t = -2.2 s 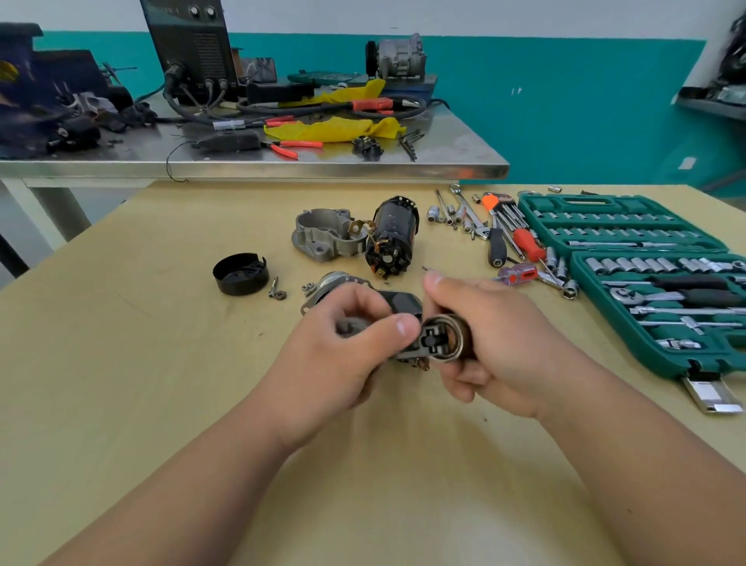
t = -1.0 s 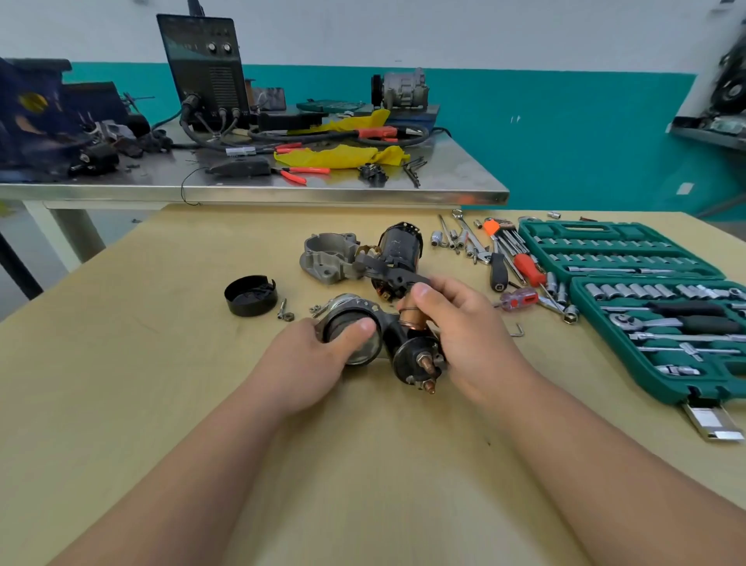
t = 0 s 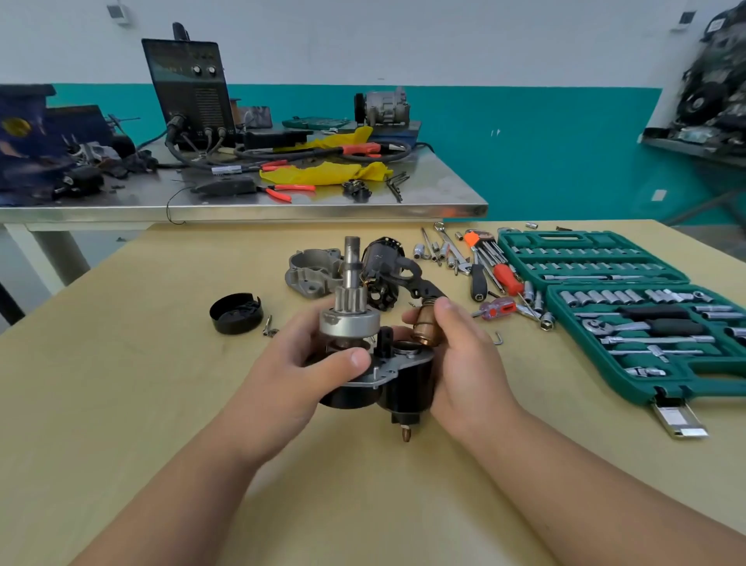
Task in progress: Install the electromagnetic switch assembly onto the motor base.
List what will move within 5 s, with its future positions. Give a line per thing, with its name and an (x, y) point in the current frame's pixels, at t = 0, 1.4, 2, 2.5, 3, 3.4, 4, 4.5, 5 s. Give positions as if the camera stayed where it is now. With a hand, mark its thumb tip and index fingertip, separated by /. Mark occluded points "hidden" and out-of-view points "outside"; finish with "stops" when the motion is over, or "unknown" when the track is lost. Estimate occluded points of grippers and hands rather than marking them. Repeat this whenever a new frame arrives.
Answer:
starter base with pinion shaft and black solenoid: (375, 359) (343, 379) (340, 376) (339, 376) (345, 375) (339, 375) (342, 384) (343, 382) (336, 385)
black fork lever with copper plunger: (420, 298) (388, 333) (373, 327) (369, 323) (375, 322) (377, 321) (379, 331) (384, 322) (374, 328)
left hand: (364, 363)/(368, 313) (322, 322)/(338, 313) (318, 314)/(341, 311) (317, 309)/(344, 312) (325, 310)/(350, 303) (329, 311)/(352, 303) (323, 320)/(350, 318) (332, 329)/(350, 318) (323, 326)/(346, 313)
right hand: (431, 300)/(406, 308) (390, 342)/(388, 321) (372, 334)/(371, 309) (364, 323)/(370, 307) (374, 324)/(373, 307) (379, 321)/(373, 303) (387, 358)/(371, 352) (386, 332)/(367, 332) (380, 335)/(358, 336)

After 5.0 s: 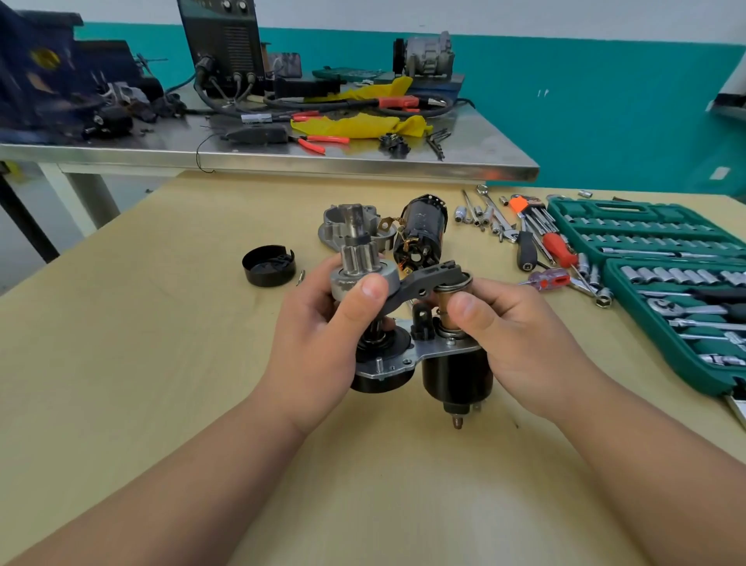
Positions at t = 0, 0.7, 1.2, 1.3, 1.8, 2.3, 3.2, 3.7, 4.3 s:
starter base with pinion shaft and black solenoid: (410, 344) (401, 335) (398, 336) (399, 335) (402, 339) (406, 333) (424, 331) (427, 345) (494, 292)
black fork lever with copper plunger: (434, 287) (426, 293) (419, 298) (421, 298) (430, 309) (435, 305) (443, 304) (448, 316) (526, 274)
left hand: (380, 279)/(403, 267) (369, 270)/(399, 263) (371, 263)/(387, 279) (377, 263)/(389, 278) (407, 299)/(403, 258) (408, 309)/(398, 262) (404, 223)/(417, 255) (414, 234)/(415, 257) (286, 275)/(289, 272)
right hand: (442, 294)/(411, 294) (446, 287)/(412, 240) (450, 284)/(417, 271) (453, 282)/(420, 273) (458, 285)/(426, 277) (451, 269)/(412, 280) (428, 286)/(416, 313) (435, 296)/(424, 325) (514, 261)/(494, 270)

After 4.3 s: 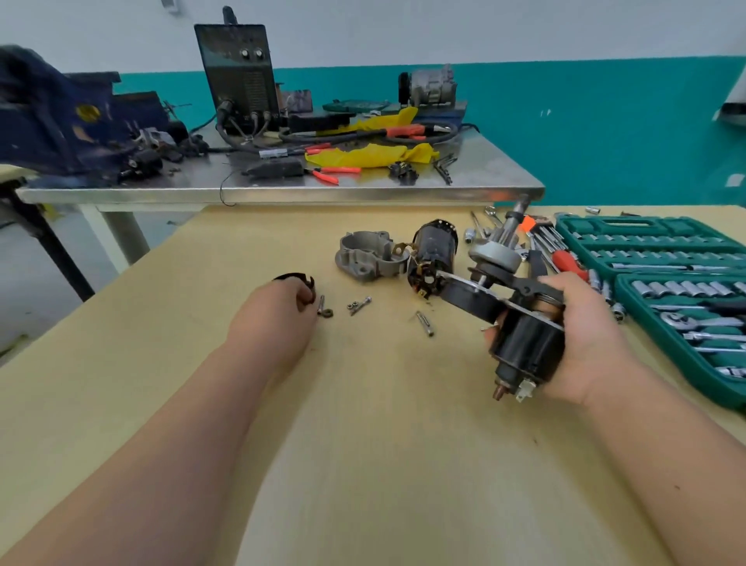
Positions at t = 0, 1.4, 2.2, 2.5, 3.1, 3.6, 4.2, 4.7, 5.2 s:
starter base with pinion shaft and black solenoid: (506, 310) (535, 303) (505, 337) (505, 340) (505, 346) (513, 308) (606, 283) (635, 279) (501, 298)
black fork lever with copper plunger: (536, 293) (566, 290) (517, 312) (516, 313) (512, 317) (543, 294) (632, 278) (655, 276) (521, 290)
small steel socket: (425, 323) hidden hidden hidden hidden (399, 298) (444, 296) (473, 295) (473, 295)
left hand: (308, 300)/(310, 298) (413, 313)/(412, 316) (499, 299)/(493, 307) (480, 321)/(483, 326) (488, 310)/(488, 313) (419, 283)/(435, 270) (476, 301)/(484, 292) (550, 321)/(544, 317) (470, 324)/(473, 317)
right hand: (523, 281)/(505, 290) (561, 272)/(544, 284) (506, 290)/(486, 312) (508, 292)/(487, 315) (500, 291)/(491, 318) (535, 275)/(522, 296) (644, 263)/(664, 293) (678, 262)/(684, 286) (535, 277)/(536, 298)

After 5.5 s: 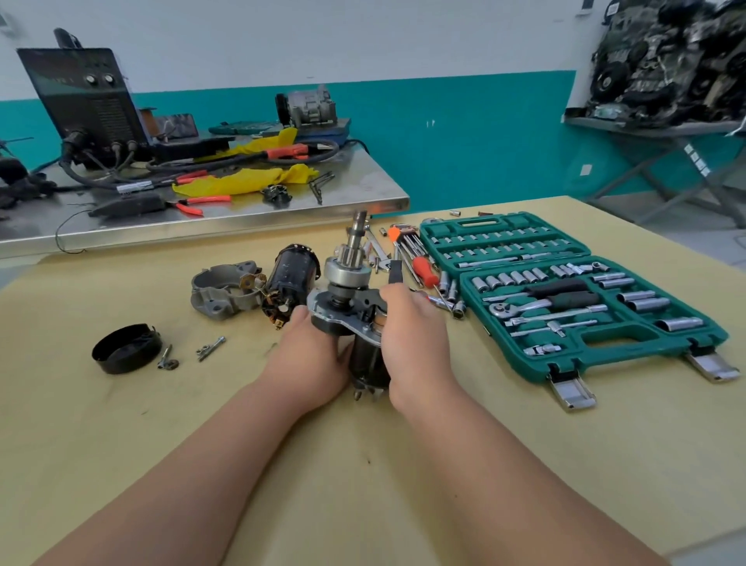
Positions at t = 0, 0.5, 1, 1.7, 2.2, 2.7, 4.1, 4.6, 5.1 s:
starter base with pinion shaft and black solenoid: (352, 313) (458, 267) (468, 271) (497, 254) (488, 258) (499, 260) (370, 332) (370, 331) (362, 336)
black fork lever with copper plunger: (372, 303) (476, 263) (488, 266) (517, 252) (507, 255) (520, 255) (380, 313) (380, 311) (368, 316)
small metal pivot pin: hidden hidden hidden (465, 344) (469, 360) (477, 363) hidden hidden hidden
left hand: (349, 344)/(357, 328) (445, 329)/(458, 319) (457, 329)/(471, 324) (461, 316)/(462, 317) (466, 351)/(480, 350) (477, 350)/(480, 349) (331, 316)/(322, 327) (329, 327)/(321, 330) (331, 306)/(322, 326)
right hand: (382, 290)/(379, 311) (490, 255)/(499, 277) (503, 255)/(514, 279) (536, 242)/(532, 263) (521, 248)/(524, 264) (533, 249)/(535, 269) (369, 295)/(360, 314) (365, 291)/(357, 310) (359, 294)/(353, 303)

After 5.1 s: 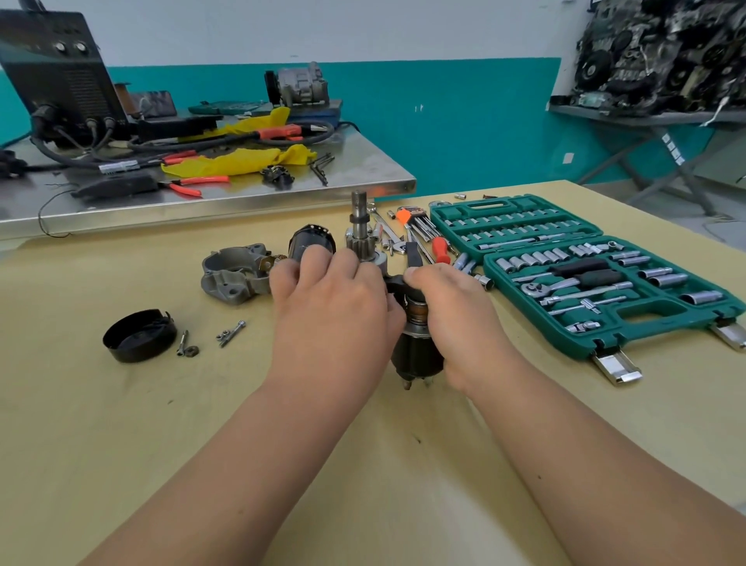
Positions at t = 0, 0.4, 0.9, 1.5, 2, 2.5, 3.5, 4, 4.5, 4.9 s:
starter base with pinion shaft and black solenoid: (403, 315) (399, 322) (394, 343) (384, 343) (383, 345) (387, 346) (376, 376) (372, 374) stops
black fork lever with copper plunger: (409, 295) (406, 303) (397, 318) (405, 324) (402, 324) (404, 325) hidden hidden (367, 345) (367, 346)
left hand: (382, 283)/(364, 305) (378, 300)/(362, 309) (393, 316)/(390, 279) (393, 309)/(379, 298) (393, 310)/(376, 301) (389, 306)/(377, 300) (366, 353)/(363, 334) (351, 351)/(352, 333) (348, 348)/(347, 342) (348, 350)/(346, 344)
right hand: (400, 272)/(393, 282) (397, 275)/(394, 285) (382, 286)/(390, 301) (384, 290)/(380, 297) (383, 295)/(374, 295) (381, 297)/(375, 296) (356, 335)/(355, 321) (333, 339)/(352, 321) (346, 330)/(346, 332) (349, 334)/(338, 329)

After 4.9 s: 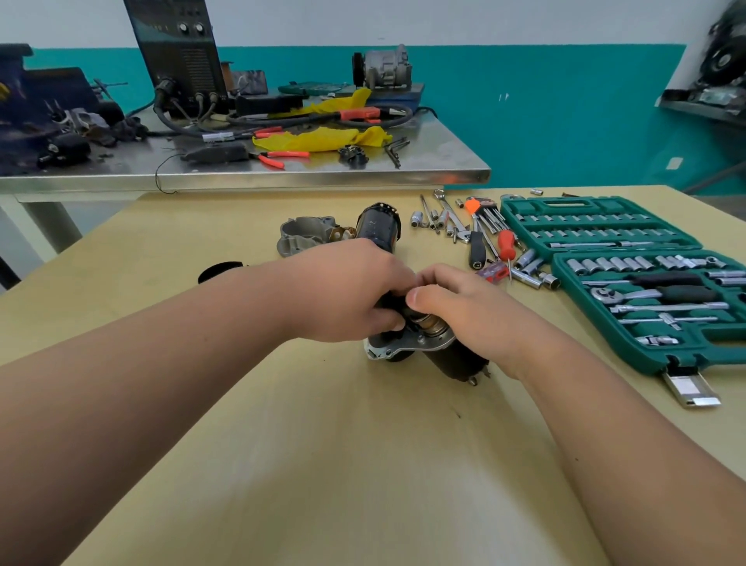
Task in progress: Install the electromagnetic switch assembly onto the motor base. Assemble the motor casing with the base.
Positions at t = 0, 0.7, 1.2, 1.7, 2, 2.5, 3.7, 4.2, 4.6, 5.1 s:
starter base with pinion shaft and black solenoid: (422, 340) (421, 341) (418, 343) (369, 328) (360, 317) (426, 287) (277, 301) (261, 287) (263, 290) (282, 291)
black fork lever with copper plunger: (422, 317) (417, 320) (418, 326) (385, 300) (372, 286) (444, 267) (295, 276) (279, 262) (280, 263) (293, 264)
black cylindrical motor casing: (378, 228) (378, 228) (378, 228) (378, 228) (378, 228) (378, 228) (378, 228) (380, 247) (378, 246) (389, 278)
left hand: (404, 319)/(401, 313) (399, 314)/(403, 301) (400, 317)/(412, 291) (319, 247)/(365, 277) (314, 234)/(354, 273) (251, 286)/(252, 267) (262, 270)/(255, 258) (243, 256)/(236, 244) (249, 252)/(240, 250) (260, 252)/(255, 258)
right hand: (408, 301)/(396, 298) (402, 302)/(396, 294) (397, 299)/(397, 299) (368, 278)/(355, 313) (356, 282)/(349, 286) (437, 258)/(430, 267) (347, 217)/(345, 243) (351, 222)/(396, 217) (354, 236)/(381, 236) (368, 313)/(375, 223)

